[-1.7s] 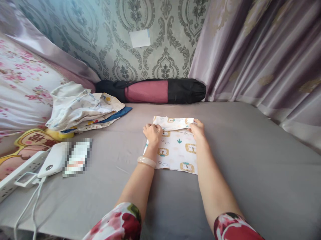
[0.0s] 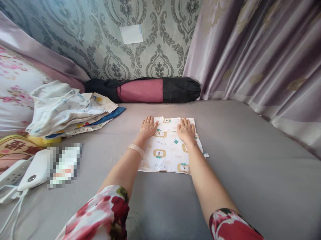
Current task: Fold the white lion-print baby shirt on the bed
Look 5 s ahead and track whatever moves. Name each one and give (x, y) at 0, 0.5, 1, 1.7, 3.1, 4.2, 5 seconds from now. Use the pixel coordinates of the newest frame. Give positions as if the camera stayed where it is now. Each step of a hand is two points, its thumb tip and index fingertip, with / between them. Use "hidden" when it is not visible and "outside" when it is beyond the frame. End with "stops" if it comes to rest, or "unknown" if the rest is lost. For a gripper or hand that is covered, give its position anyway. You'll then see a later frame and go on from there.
left hand: (157, 122)/(153, 118) (153, 122)/(150, 118) (167, 124)/(163, 118) (165, 125)/(166, 119) (160, 122)/(156, 119) (159, 123)/(152, 120) (165, 148)/(166, 139)
right hand: (179, 125)/(181, 119) (186, 124)/(191, 120) (174, 124)/(176, 119) (170, 125)/(170, 119) (179, 123)/(183, 118) (184, 123)/(189, 120) (173, 147)/(171, 138)

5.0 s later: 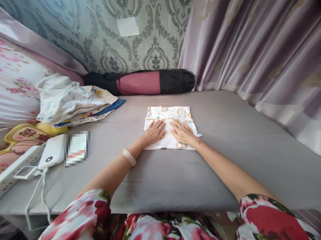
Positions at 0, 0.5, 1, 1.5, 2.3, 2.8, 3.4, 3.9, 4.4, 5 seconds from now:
left hand: (165, 132)/(165, 125) (165, 151)/(166, 145) (162, 144)/(162, 144) (146, 142)/(152, 141) (145, 135)/(145, 136) (146, 121)/(147, 120) (148, 117)/(149, 115) (146, 120)/(147, 117) (149, 120)/(149, 116) (170, 124)/(169, 118)
right hand: (172, 131)/(170, 124) (173, 149)/(169, 142) (180, 144)/(175, 144) (203, 144)/(190, 141) (205, 139)/(201, 143) (197, 122)/(193, 121) (195, 118)/(192, 117) (196, 119)/(194, 118) (195, 120)/(192, 118) (171, 126)/(169, 119)

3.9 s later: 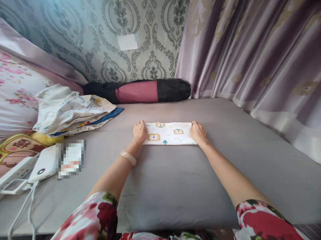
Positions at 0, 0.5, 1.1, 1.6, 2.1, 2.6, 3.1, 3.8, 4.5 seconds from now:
left hand: (143, 128)/(144, 125) (146, 128)/(146, 124) (167, 132)/(166, 125) (160, 130)/(155, 124) (153, 128)/(149, 125) (152, 127)/(148, 122) (155, 129)/(151, 125) (164, 131)/(160, 125) (166, 134)/(167, 127)
right hand: (193, 127)/(191, 125) (192, 127)/(189, 125) (169, 133)/(167, 127) (175, 131)/(178, 125) (181, 129)/(187, 125) (182, 128)/(187, 122) (178, 130)/(183, 124) (174, 131)/(176, 125) (171, 133)/(170, 126)

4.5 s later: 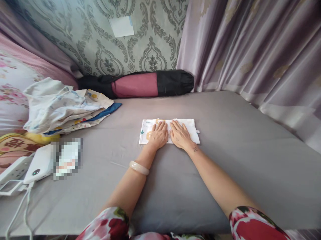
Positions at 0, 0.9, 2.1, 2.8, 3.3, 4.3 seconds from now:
left hand: (167, 131)/(167, 124) (144, 124)/(146, 121) (131, 123)/(130, 121) (129, 123)/(127, 121) (127, 123)/(126, 121) (156, 129)/(157, 122)
right hand: (171, 131)/(170, 123) (159, 129)/(162, 121) (147, 127)/(150, 120) (143, 127)/(146, 121) (139, 129)/(141, 122) (159, 130)/(159, 122)

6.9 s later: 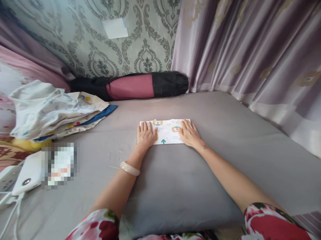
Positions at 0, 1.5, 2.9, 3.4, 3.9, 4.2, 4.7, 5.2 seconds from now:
left hand: (156, 129)/(150, 123) (147, 122)/(149, 122) (140, 133)/(146, 132) (135, 146)/(144, 143) (157, 130)/(158, 126) (163, 130)/(162, 125) (161, 129)/(158, 124) (154, 128)/(148, 125)
right hand: (179, 129)/(182, 122) (182, 120)/(180, 119) (188, 131)/(184, 131) (189, 140)/(184, 140) (172, 130)/(167, 125) (165, 133)/(162, 125) (168, 129)/(166, 123) (177, 127)/(177, 121)

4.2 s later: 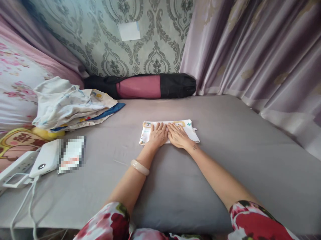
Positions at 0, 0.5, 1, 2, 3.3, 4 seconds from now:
left hand: (168, 130)/(167, 125) (166, 129)/(163, 124) (159, 128)/(153, 124) (153, 126)/(149, 121) (159, 129)/(155, 124) (167, 131)/(162, 125)
right hand: (169, 133)/(167, 126) (172, 130)/(171, 124) (181, 128)/(182, 122) (184, 127)/(186, 121) (180, 128)/(181, 123) (175, 131)/(175, 123)

